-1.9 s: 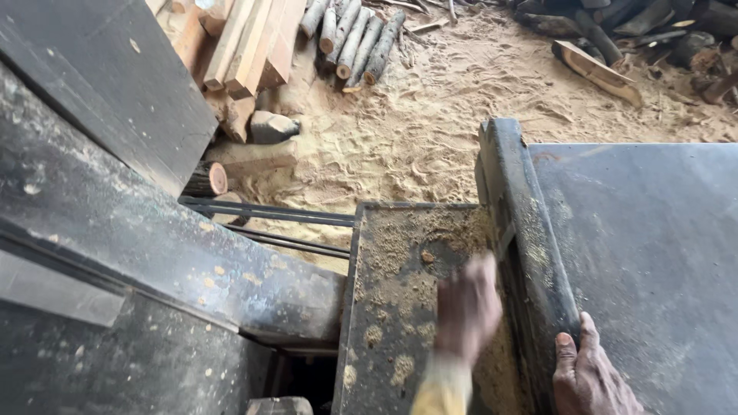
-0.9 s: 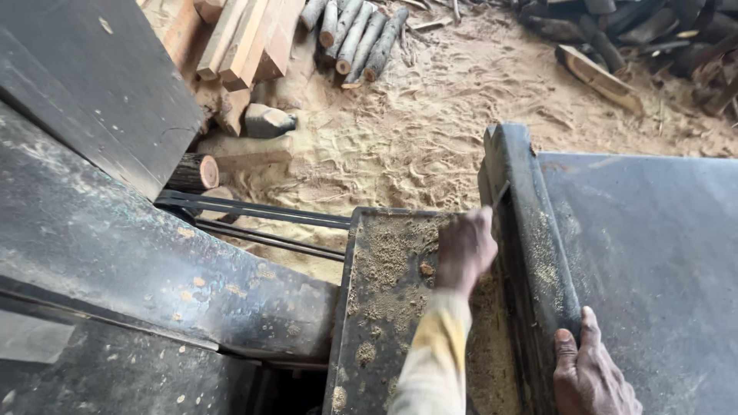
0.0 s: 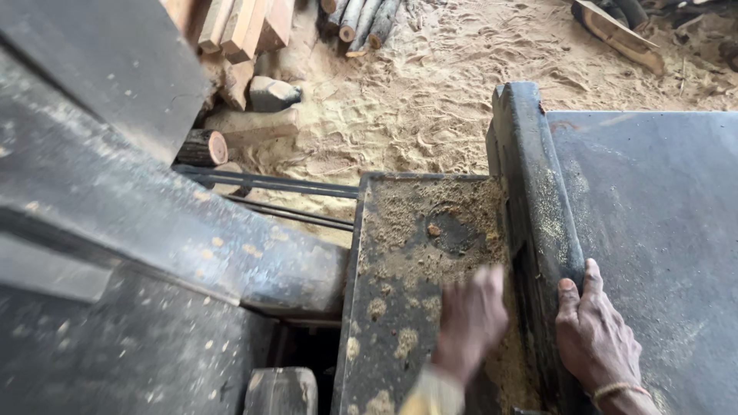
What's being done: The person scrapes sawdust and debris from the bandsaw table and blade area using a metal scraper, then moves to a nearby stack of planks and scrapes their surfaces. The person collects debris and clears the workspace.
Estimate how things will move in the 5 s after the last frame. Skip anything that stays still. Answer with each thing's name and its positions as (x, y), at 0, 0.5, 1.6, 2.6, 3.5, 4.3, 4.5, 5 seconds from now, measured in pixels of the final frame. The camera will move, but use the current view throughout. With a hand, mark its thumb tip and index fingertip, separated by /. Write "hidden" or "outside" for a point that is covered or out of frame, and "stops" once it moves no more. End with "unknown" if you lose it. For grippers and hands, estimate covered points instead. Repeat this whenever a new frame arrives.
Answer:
flat metal scraper blade: (513, 256) (500, 160) (519, 300) (502, 342) outside outside outside outside
left hand: (491, 272)/(495, 264) (484, 177)/(486, 171) (479, 332)/(490, 315) (497, 347)/(501, 314) outside outside outside outside
right hand: (568, 283)/(599, 262) (566, 288)/(600, 271) (567, 283)/(599, 263) (572, 279)/(601, 257) (569, 276)/(600, 257) (554, 409)/(572, 364) outside outside

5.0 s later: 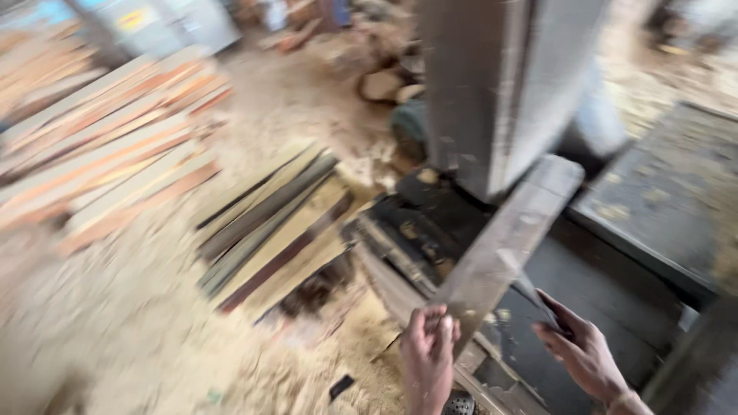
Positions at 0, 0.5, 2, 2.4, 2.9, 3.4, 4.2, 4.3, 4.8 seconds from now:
flat metal scraper blade: (534, 294) (497, 303) (359, 182) (367, 236) (335, 241) (342, 232) (475, 278) (483, 266) (357, 227)
dark brown wooden plank: (271, 205) (271, 205) (300, 225) (314, 213) (293, 228) (299, 221) (393, 180) stops
smooth gray-brown wooden plank: (259, 240) (259, 240) (259, 240) (259, 240) (259, 240) (259, 240) (259, 240) (259, 240) (287, 218)
left hand: (446, 318)/(446, 309) (352, 355)/(354, 347) (262, 238)/(252, 219) (267, 236)/(263, 224) (268, 259)/(270, 260) (253, 260)/(261, 238) (407, 244)/(427, 228) (401, 256)/(420, 244) (282, 245)/(271, 222)
right hand: (540, 326)/(543, 299) (508, 336)/(505, 333) (353, 187)/(365, 201) (361, 234)/(363, 247) (333, 240)/(330, 252) (336, 229)/(337, 240) (464, 277)/(469, 277) (463, 271)/(468, 273) (350, 235)/(355, 241)

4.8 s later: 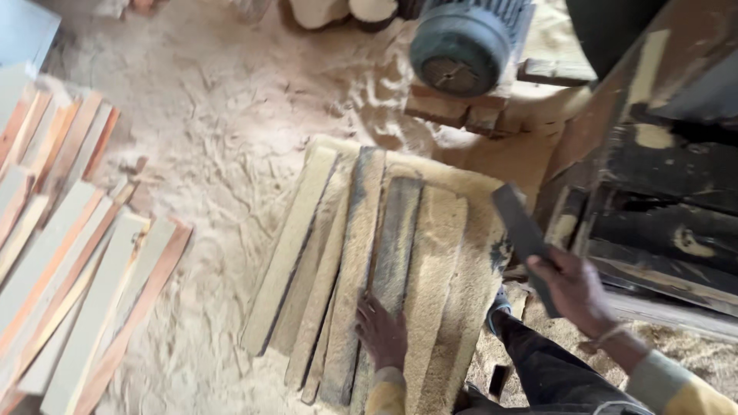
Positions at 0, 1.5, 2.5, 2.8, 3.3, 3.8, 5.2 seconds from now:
flat metal scraper blade: (528, 244) outside outside outside (622, 192) (519, 259) (455, 238)
smooth gray-brown wooden plank: (390, 271) (658, 234) outside outside outside stops
dark gray wooden plank: (354, 271) (354, 271) (354, 271) (354, 271) (354, 271) (357, 248) (441, 232)
left hand: (404, 308)/(369, 288) (577, 306)/(556, 248) (719, 286)/(691, 238) (583, 250)/(571, 223) (411, 273)/(380, 256) (370, 307)/(332, 294) (420, 321)/(401, 291)
right hand: (535, 264)/(534, 264) (681, 260)/(702, 247) outside outside (614, 217)/(636, 183) (507, 271)/(513, 250) (471, 270)/(477, 257)

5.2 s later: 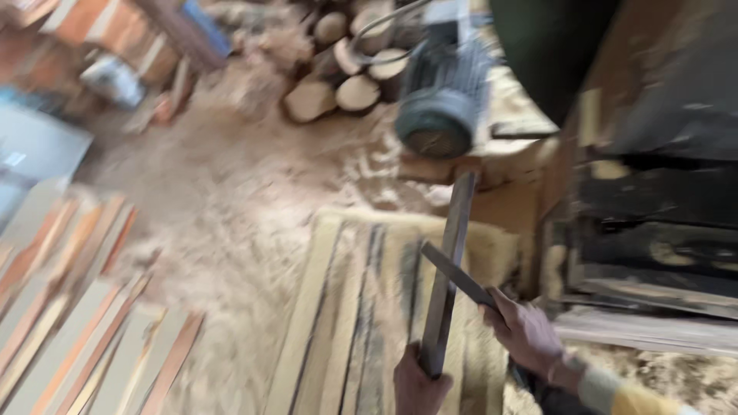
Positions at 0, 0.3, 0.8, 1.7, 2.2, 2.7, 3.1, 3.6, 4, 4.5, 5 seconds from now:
flat metal scraper blade: (461, 280) (633, 245) (643, 245) (662, 245) (488, 329) (459, 338) (478, 350) (465, 352) (412, 310) (396, 329) (394, 307)
dark gray wooden plank: (447, 277) (572, 244) outside hidden hidden hidden hidden hidden hidden hidden hidden
dark plank with rounded end: (346, 323) (346, 323) (346, 323) (346, 323) (338, 333) (336, 325) (337, 334) (304, 376) (296, 378) outside outside
left hand: (443, 372)/(420, 344) (515, 360)/(491, 315) (732, 327)/(681, 242) (433, 381)/(402, 365) outside (346, 411)/(339, 405) outside outside outside outside outside
right hand: (482, 308)/(485, 295) (568, 284)/(585, 276) outside (633, 282)/(633, 272) (508, 358)/(510, 353) (477, 365)/(489, 370) (489, 369)/(503, 376) (478, 368)/(485, 373) (436, 341)/(435, 338) (410, 348)/(411, 348) (424, 333)/(425, 335)

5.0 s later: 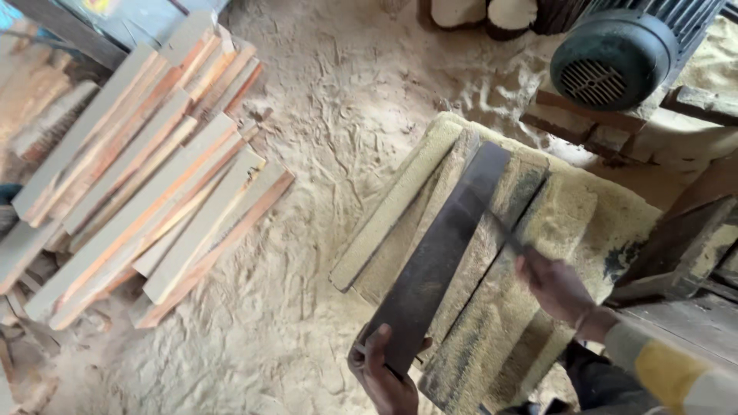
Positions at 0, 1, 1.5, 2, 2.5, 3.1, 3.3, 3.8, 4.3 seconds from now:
flat metal scraper blade: (498, 225) outside outside outside (570, 283) (586, 291) (541, 279) (460, 229) (511, 182)
dark plank with rounded end: (436, 254) outside outside hidden hidden hidden hidden hidden hidden
dark plank with pale streaks: (442, 190) (442, 190) (442, 190) (442, 190) (434, 229) (428, 233) (430, 234) (433, 230) (436, 230)
left hand: (381, 327)/(389, 316) (614, 313)/(645, 276) outside (578, 314)/(570, 300) (409, 328)/(378, 319) (380, 298)/(365, 290) (388, 310)/(385, 305) (385, 314)/(397, 310) (381, 310)/(398, 307)
right hand: (521, 258)/(517, 262) outside outside outside (589, 310)/(583, 316) (601, 321)/(597, 327) (553, 296)/(555, 306) (481, 256)/(484, 258) (502, 237)/(509, 248)

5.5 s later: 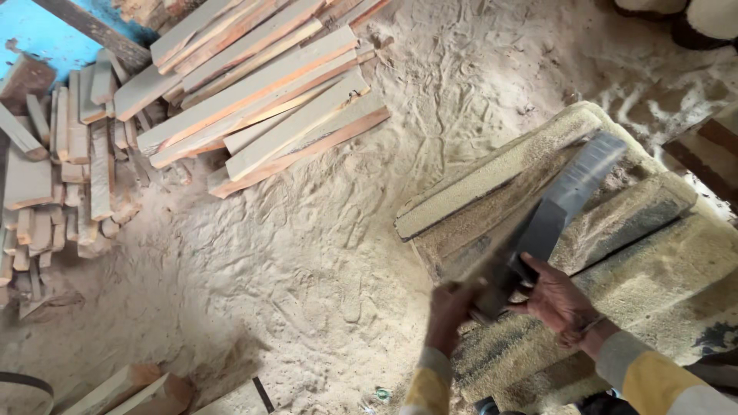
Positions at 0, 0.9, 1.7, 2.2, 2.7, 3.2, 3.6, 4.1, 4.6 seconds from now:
flat metal scraper blade: (539, 240) (552, 266) (553, 271) (581, 266) outside hidden hidden outside (682, 363)
dark plank with pale streaks: (544, 225) (565, 236) (577, 237) (581, 249) outside hidden hidden hidden hidden
dusty dark wooden plank: (490, 213) (497, 225) (533, 261) (551, 258) outside outside outside hidden hidden
left hand: (476, 281)/(474, 288) (439, 258)/(449, 246) (516, 290)/(512, 302) (526, 324)/(501, 342) (508, 345)/(491, 323) outside outside (645, 353)/(641, 335) (426, 310)/(421, 315)
right hand: (530, 261)/(519, 266) (544, 281)/(531, 284) (543, 291)/(534, 298) (568, 280)/(553, 286) (731, 399)/(712, 370) outside outside outside (683, 404)/(669, 400)

